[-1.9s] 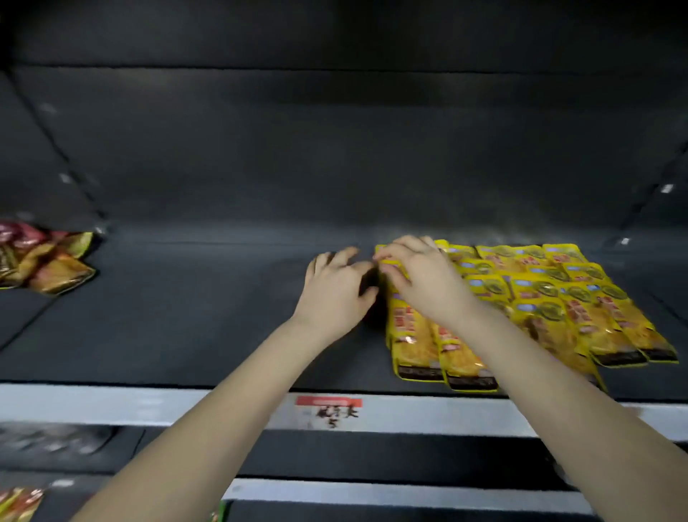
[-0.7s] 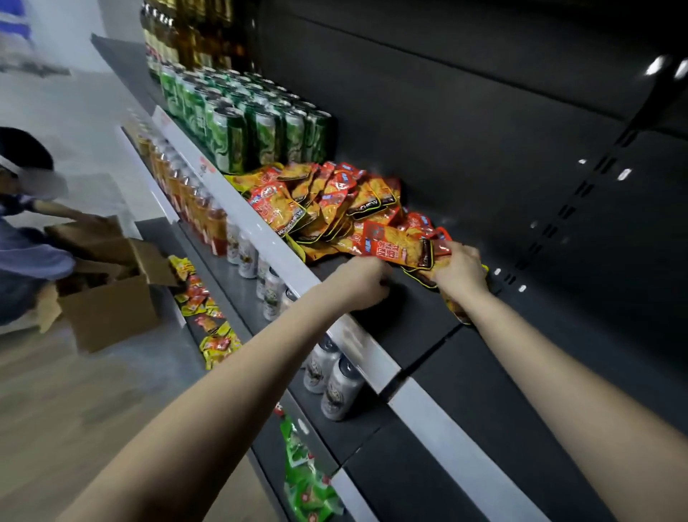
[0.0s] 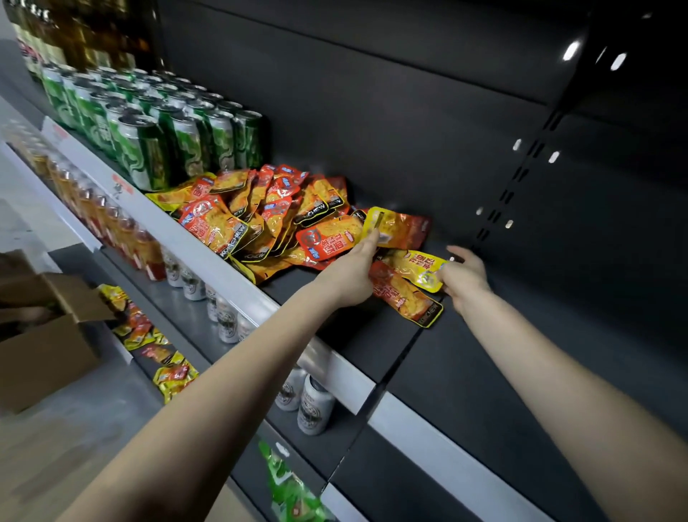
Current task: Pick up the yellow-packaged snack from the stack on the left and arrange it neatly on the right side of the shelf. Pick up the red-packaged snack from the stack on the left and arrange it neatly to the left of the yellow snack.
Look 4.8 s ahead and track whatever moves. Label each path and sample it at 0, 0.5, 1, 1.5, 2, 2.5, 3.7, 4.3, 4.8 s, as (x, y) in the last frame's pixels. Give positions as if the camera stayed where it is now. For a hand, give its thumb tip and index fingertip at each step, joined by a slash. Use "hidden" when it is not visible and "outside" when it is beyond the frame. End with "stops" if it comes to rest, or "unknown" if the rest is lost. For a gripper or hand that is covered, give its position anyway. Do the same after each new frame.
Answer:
yellow snack packet: (415, 268) (431, 280) (435, 287) (510, 308) outside hidden hidden hidden hidden
red snack packet: (396, 228) (395, 265) (395, 265) (395, 265) (395, 265) (395, 265) (395, 265) (395, 265) hidden
left hand: (364, 278)/(375, 228) (292, 269)/(288, 239) (342, 305)/(345, 278) (496, 329)/(483, 297) outside outside outside (410, 280)/(407, 265) (307, 250)/(301, 233)
right hand: (438, 278)/(441, 246) (442, 285)/(433, 258) (443, 292)/(436, 269) (518, 332)/(513, 303) outside unknown

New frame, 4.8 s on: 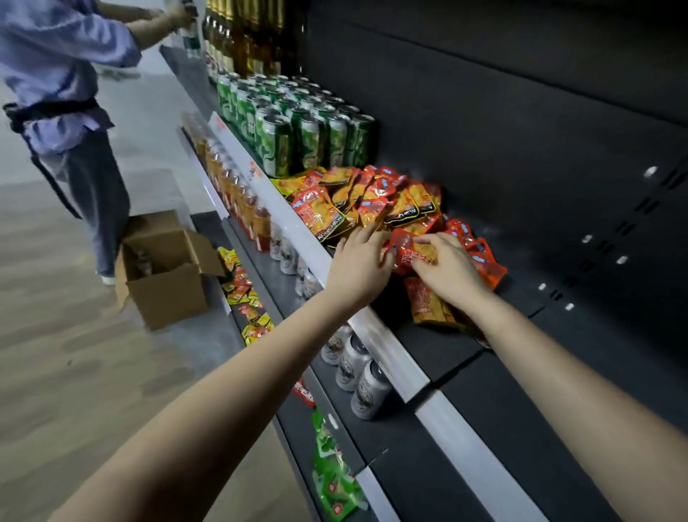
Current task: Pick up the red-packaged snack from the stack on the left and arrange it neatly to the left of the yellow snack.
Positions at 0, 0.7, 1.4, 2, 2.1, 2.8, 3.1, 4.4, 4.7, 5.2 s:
red snack packet: (414, 250) (466, 290) (525, 335) (525, 335) (525, 335) (525, 335) (539, 359) (602, 435) outside outside
red snack packet: hidden hidden hidden hidden hidden hidden hidden (545, 358) (675, 447) outside
pile of red snack packets: (371, 207) (394, 243) (410, 269) (446, 313) (452, 317) (416, 275) (415, 262) stops
left hand: (391, 246)/(389, 230) (339, 171)/(339, 157) (372, 201)/(383, 184) (432, 244)/(444, 223) (439, 248)/(451, 227) (536, 293)/(542, 278) (547, 376)/(574, 351) (669, 374)/(640, 365) outside outside
right hand: (413, 257)/(412, 237) (378, 180)/(396, 169) (371, 207)/(386, 189) (430, 249)/(447, 228) (437, 254)/(454, 232) (575, 325)/(595, 301) (538, 387)/(570, 353) (576, 418)/(625, 416) outside outside

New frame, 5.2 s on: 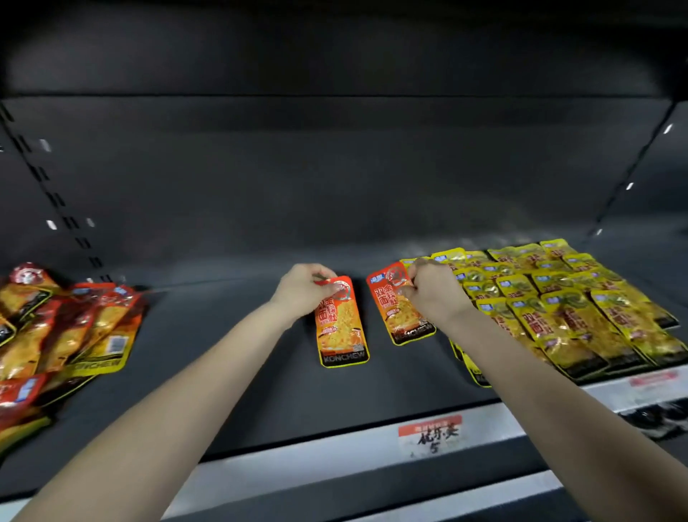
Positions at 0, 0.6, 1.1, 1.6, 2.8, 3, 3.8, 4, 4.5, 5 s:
red snack packet: (399, 303) (391, 297) (391, 279) (396, 283) stops
red snack packet: (340, 322) (339, 307) (355, 281) hidden (374, 288) stops
red snack packet: hidden hidden hidden hidden (102, 307) (137, 303) (365, 271) (408, 285) (333, 297) (322, 295)
red snack packet: hidden hidden hidden hidden (67, 328) (70, 329) (305, 289) (348, 305) (291, 298) (282, 294)
left hand: (341, 286)/(339, 282) (363, 336)/(354, 293) (357, 307)/(369, 272) (314, 284)/(315, 248) (93, 346)/(80, 290) (98, 320)/(84, 291) (303, 247)/(298, 246) (344, 268)/(340, 268) (290, 259)/(292, 259) (274, 279)/(287, 276)
right hand: (400, 286)/(412, 276) (384, 320)/(377, 291) (387, 308)/(382, 273) (330, 283)/(321, 251) (116, 311)/(128, 274) (159, 301)/(168, 264) (382, 262)/(382, 238) (432, 273)/(421, 245) (356, 282)/(338, 270) (339, 284)/(322, 273)

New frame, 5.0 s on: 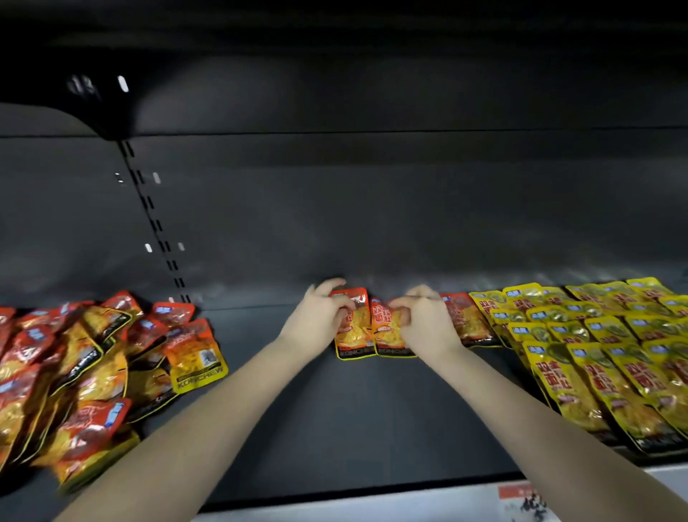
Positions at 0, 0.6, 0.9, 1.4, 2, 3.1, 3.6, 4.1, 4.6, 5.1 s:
red snack packet: (195, 355) (195, 355) (195, 355) (183, 361) (199, 351) (407, 317) (446, 328) (397, 317) (413, 321) (313, 310)
red snack packet: hidden hidden hidden hidden (135, 364) (378, 303) (406, 323) (366, 325) (354, 313) (264, 314)
left hand: (343, 307)/(354, 304) (348, 319)/(348, 293) (226, 319)/(242, 300) (139, 356)/(133, 325) (141, 327)/(135, 339) (360, 269)/(364, 269) (408, 311)/(404, 281) (394, 299)/(394, 304) (369, 287)/(383, 304) (253, 294)/(261, 282)
right hand: (408, 315)/(389, 303) (377, 327)/(357, 300) (273, 324)/(258, 304) (154, 375)/(170, 318) (177, 354)/(187, 327) (410, 294)/(413, 291) (462, 308)/(451, 303) (425, 308)/(424, 299) (420, 292)/(418, 284) (328, 286)/(330, 282)

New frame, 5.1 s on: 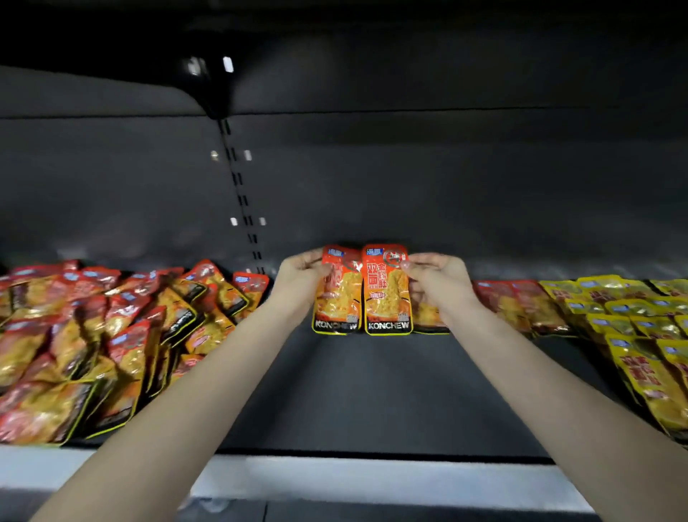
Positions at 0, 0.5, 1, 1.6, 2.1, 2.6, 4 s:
red snack packet: (386, 288) (366, 309) (382, 304) (391, 300) stops
red snack packet: (339, 290) (321, 311) (340, 306) (332, 309) stops
red snack packet: hidden hidden hidden hidden (164, 311) (149, 298) (336, 309)
red snack packet: hidden hidden hidden hidden (183, 284) (162, 275) (375, 301)
left hand: (328, 270)/(335, 259) (322, 313)/(326, 288) (332, 315)/(339, 284) (177, 338)/(166, 296) (181, 334)/(142, 284) (130, 282)/(117, 265) (326, 279)/(336, 265)
right hand: (401, 266)/(402, 262) (359, 316)/(355, 292) (371, 312)/(358, 287) (203, 311)/(202, 286) (172, 302)/(196, 280) (190, 276)/(190, 277) (398, 313)/(389, 302)

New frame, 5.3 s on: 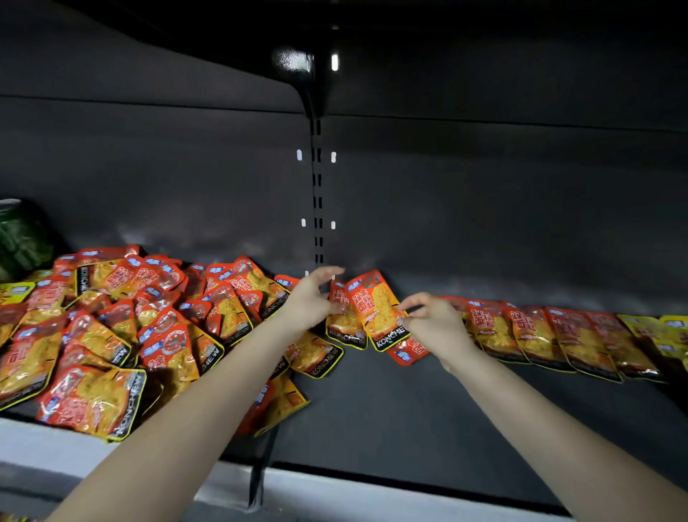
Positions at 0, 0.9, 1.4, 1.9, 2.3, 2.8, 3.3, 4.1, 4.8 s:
red snack packet: (455, 312) (455, 312) (455, 312) (455, 312) (455, 312) (455, 312) (455, 312) (460, 324) (431, 342)
red snack packet: (413, 346) (413, 346) (413, 346) (441, 338) (436, 341) (418, 312) (415, 319) (416, 326) (416, 326)
red snack packet: (345, 315) (327, 310) (333, 312) (333, 315) (333, 315) (333, 305) (331, 313) (339, 316) (316, 324)
red snack packet: (377, 310) (358, 309) (371, 318) (377, 310) (377, 310) (374, 322) (374, 321) (385, 325) (356, 331)
left hand: (343, 314)/(346, 277) (336, 344)/(320, 305) (327, 337)/(349, 302) (417, 349)/(414, 312) (408, 336)/(411, 297) (357, 335)/(369, 312) (370, 362)/(373, 327) (386, 365)/(375, 329) (193, 335)/(196, 304)
right hand: (403, 321)/(394, 310) (340, 337)/(321, 315) (369, 321)/(357, 297) (427, 353)/(409, 323) (427, 341)/(410, 307) (413, 283)/(424, 275) (390, 333)/(390, 307) (451, 357)/(435, 323) (218, 336)/(212, 306)

